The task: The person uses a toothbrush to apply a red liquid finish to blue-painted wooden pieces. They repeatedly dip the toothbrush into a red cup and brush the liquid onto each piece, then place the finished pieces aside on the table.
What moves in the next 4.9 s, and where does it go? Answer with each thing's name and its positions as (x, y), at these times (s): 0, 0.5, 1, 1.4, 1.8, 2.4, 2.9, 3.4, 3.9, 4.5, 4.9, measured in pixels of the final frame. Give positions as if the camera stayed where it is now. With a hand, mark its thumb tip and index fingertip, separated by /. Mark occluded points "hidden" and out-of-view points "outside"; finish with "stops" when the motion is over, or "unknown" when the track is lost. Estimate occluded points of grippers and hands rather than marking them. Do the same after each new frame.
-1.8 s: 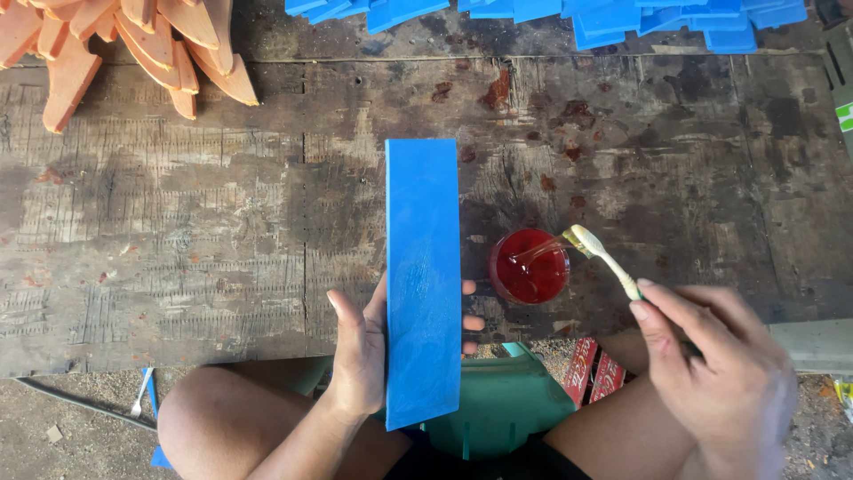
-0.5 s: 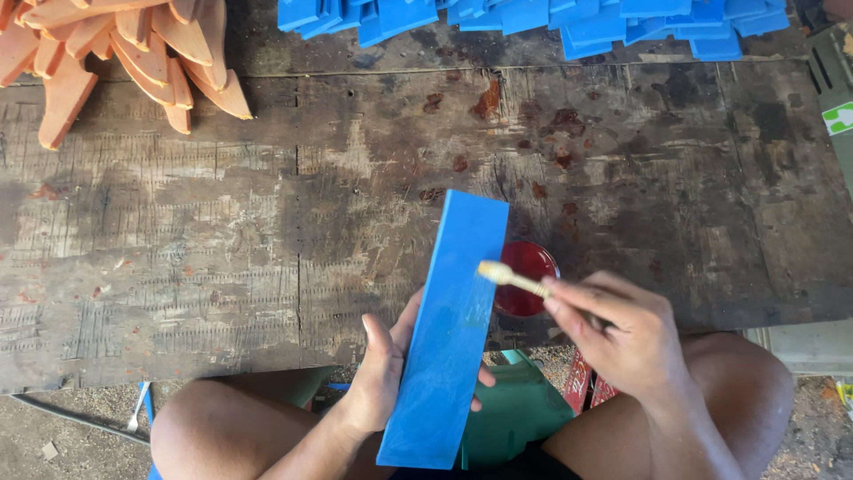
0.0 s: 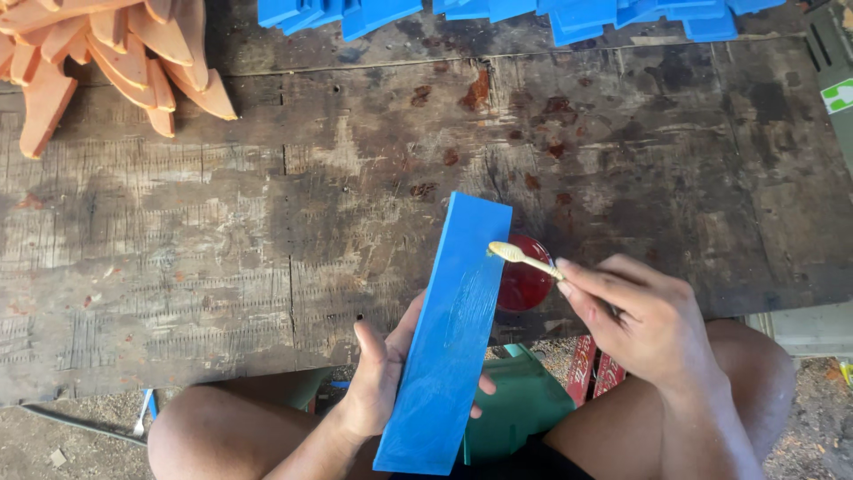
white and green toothbrush: (549, 269) (556, 260) (536, 281) (517, 306) (503, 314) (513, 332) (563, 269) (563, 281) (538, 321) (655, 305) (549, 276)
flat blue strip: (446, 333) (464, 346) (464, 345) (453, 345) (451, 339) (467, 362) (441, 348) (409, 346) (405, 342) (427, 360) (441, 371)
left hand: (350, 327)/(447, 279) (375, 359)/(459, 289) (372, 359)/(465, 288) (354, 335)/(459, 282) (344, 329)/(452, 276) (368, 321)/(470, 297) (346, 315)/(442, 274) (328, 291)/(424, 293) (346, 289)/(424, 291) (385, 296)/(429, 276) (408, 309)/(455, 289)
right hand: (557, 306)/(548, 277) (570, 286)/(567, 259) (545, 314)/(537, 287) (528, 337)/(517, 314) (516, 345)/(505, 323) (539, 344)/(527, 317) (578, 290)/(580, 264) (585, 311)/(588, 285) (561, 348)/(555, 333) (661, 335)/(644, 306) (562, 305)/(555, 279)

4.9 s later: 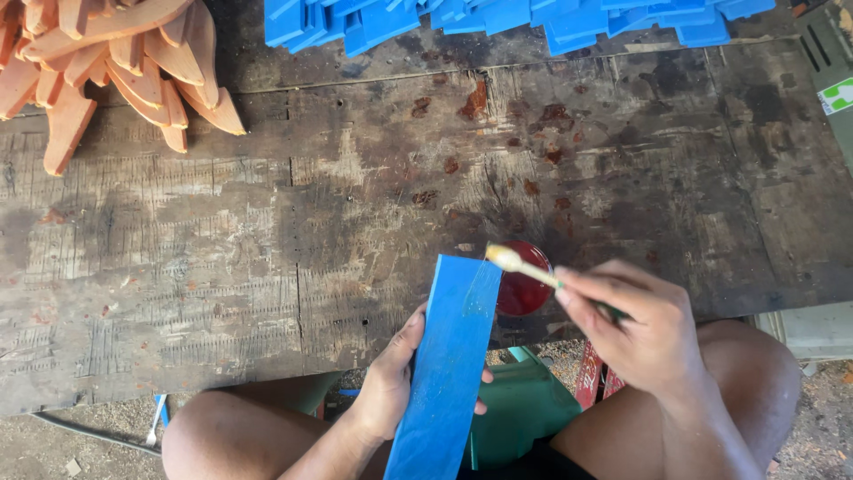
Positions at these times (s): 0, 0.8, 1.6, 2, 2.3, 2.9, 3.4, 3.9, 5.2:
white and green toothbrush: (548, 279) (527, 295) (507, 374) (506, 349) (489, 355) (523, 310) (483, 345) (475, 381) (482, 399)
flat blue strip: (445, 373) (452, 382) (445, 377) (446, 376) (443, 373) (444, 371) (442, 371) (435, 367) (403, 357)
left hand: (412, 313)/(458, 294) (395, 328)/(465, 297) (377, 321)/(457, 291) (374, 321)/(462, 292) (367, 319)/(462, 295) (368, 311)/(465, 291) (366, 312)/(468, 299) (352, 313)/(449, 290) (331, 277)/(428, 299)
right hand: (561, 306)/(554, 281) (549, 317)/(538, 293) (532, 369)/(516, 347) (531, 354)/(518, 327) (515, 362)/(499, 339) (540, 335)/(532, 314) (507, 356)/(496, 335) (497, 380)/(483, 364) (504, 408)/(490, 393)

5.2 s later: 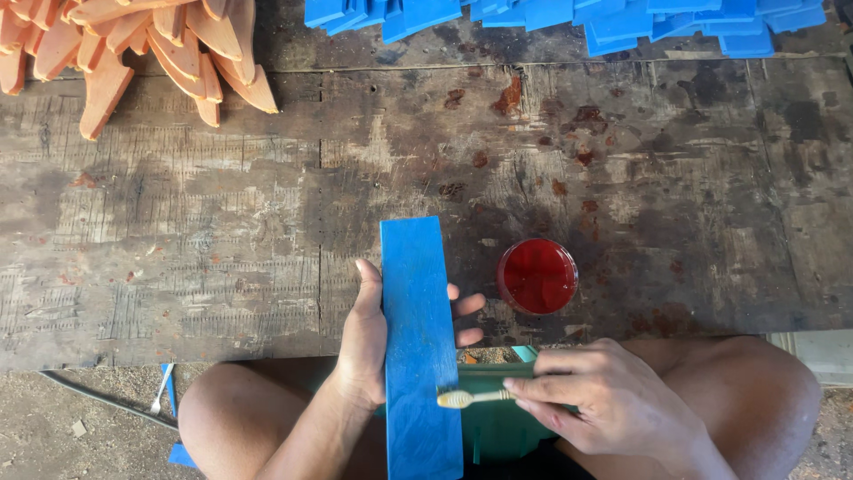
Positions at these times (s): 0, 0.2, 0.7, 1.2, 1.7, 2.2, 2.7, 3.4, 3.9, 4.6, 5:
white and green toothbrush: (497, 395) (495, 386) (493, 403) (559, 323) (620, 271) (513, 338) (349, 365) (380, 320) (473, 325) (485, 324) (493, 320)
flat blue strip: (421, 347) (424, 343) (415, 340) (350, 291) (417, 259) (357, 245) (292, 281) (315, 250) (9, 251) outside outside
left hand: (355, 262)/(451, 291) (358, 264)/(456, 291) (342, 255)/(437, 273) (234, 261)/(314, 216) (254, 282)/(339, 229) (396, 319)/(371, 273) (269, 334)/(237, 302) (311, 296)/(239, 258) (41, 311)/outside outside outside
right hand: (520, 405)/(506, 389) (520, 393)/(502, 376) (510, 399)/(493, 385) (509, 376)/(498, 336) (572, 307)/(558, 302) (451, 346)/(448, 327) (302, 400)/(302, 353) (344, 356)/(346, 322) (438, 354)/(436, 323) (450, 352)/(448, 322) (456, 350)/(455, 320)

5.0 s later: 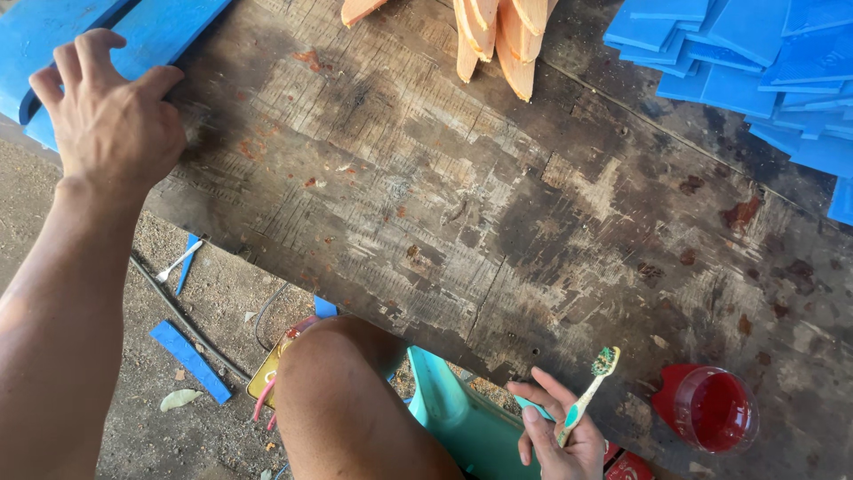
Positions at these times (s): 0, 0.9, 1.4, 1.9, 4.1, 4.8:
white and green toothbrush: (585, 399) (587, 406) (582, 403) (583, 403) (588, 417) (567, 401)
flat blue strip: (147, 40) (128, 57) (119, 54) (128, 57) hidden (353, 191)
flat blue strip: (43, 33) (52, 25) (52, 25) (51, 31) hidden (300, 135)
left hand: (148, 111)/(162, 81) (163, 118)/outside (159, 121)/outside (149, 111)/outside unknown
right hand: (534, 407)/(538, 373) (538, 415)/(544, 378) (534, 413)/(538, 377) (534, 412)/(538, 377) (537, 417)/(543, 390) (520, 409)/(525, 375)

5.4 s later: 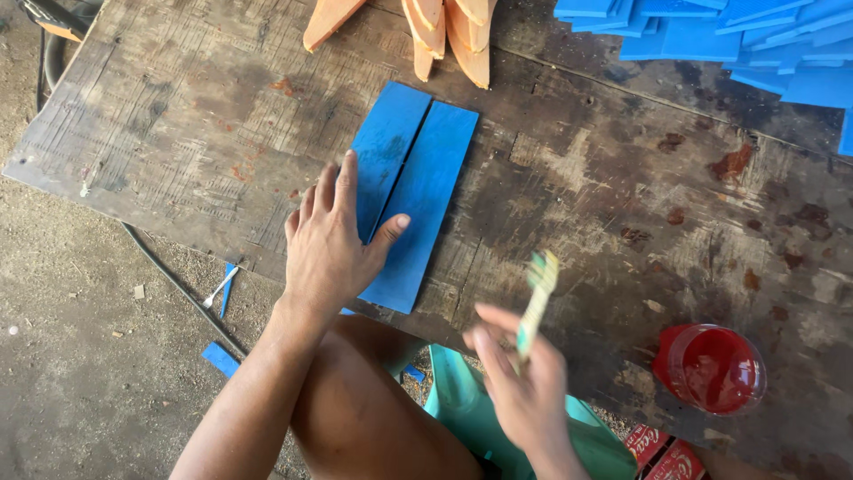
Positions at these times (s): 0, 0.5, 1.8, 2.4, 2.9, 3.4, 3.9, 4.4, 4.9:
white and green toothbrush: (532, 316) (473, 204) outside outside outside (755, 409) (763, 411) (764, 438) (656, 448)
flat blue strip: (425, 207) (407, 208) (399, 206) stops
flat blue strip: (377, 167) (360, 172) (342, 184) stops
flat blue strip: hidden hidden hidden hidden outside (590, 311) (594, 328) stops
left hand: (409, 223)/(341, 150) (368, 223)/(308, 156) (461, 260)/(467, 267) (558, 301)/(540, 311) (607, 325)/(680, 409) (523, 277)/(601, 290) (539, 289)/(606, 308) (545, 293)/(606, 311) (549, 298)/(604, 313)
right hand: (484, 340)/(486, 311) (437, 231)/(447, 209) (815, 157)/(781, 184) unknown

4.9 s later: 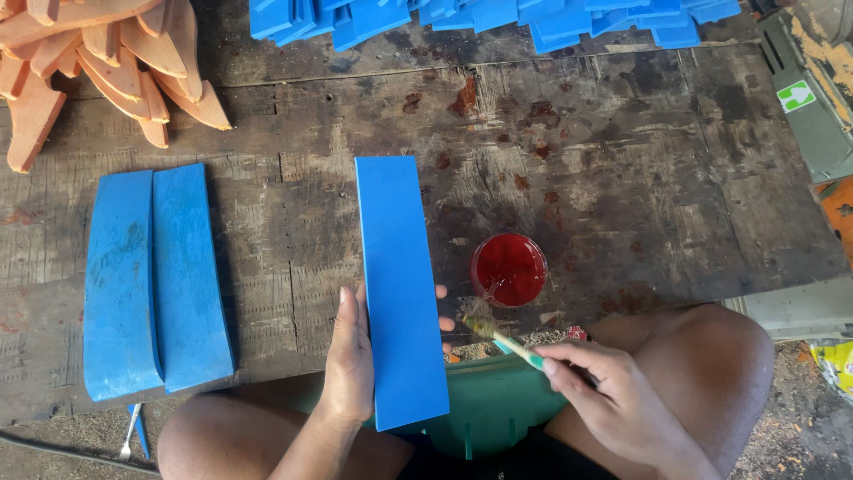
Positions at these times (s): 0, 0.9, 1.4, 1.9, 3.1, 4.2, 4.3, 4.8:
white and green toothbrush: (520, 351) (496, 271) (495, 295) (484, 340) (459, 362) (450, 377) (465, 370) (468, 324)
flat blue strip: (401, 291) (457, 289) (453, 288) (434, 279) (423, 274) (409, 262) (409, 262) (324, 257)
left hand: (343, 288)/(412, 272) (360, 299)/(450, 264) (350, 310)/(436, 269) (338, 309)/(418, 263) (310, 287)/(436, 254) (303, 280)/(415, 238) (304, 280)/(415, 240) (275, 281)/(362, 231)
right hand: (554, 368)/(538, 352) (522, 299)/(505, 276) (528, 312)/(508, 293) (523, 337)/(501, 323) (499, 360)/(472, 349) (492, 372)/(463, 366) (497, 370)/(470, 364) (494, 361)/(467, 331)

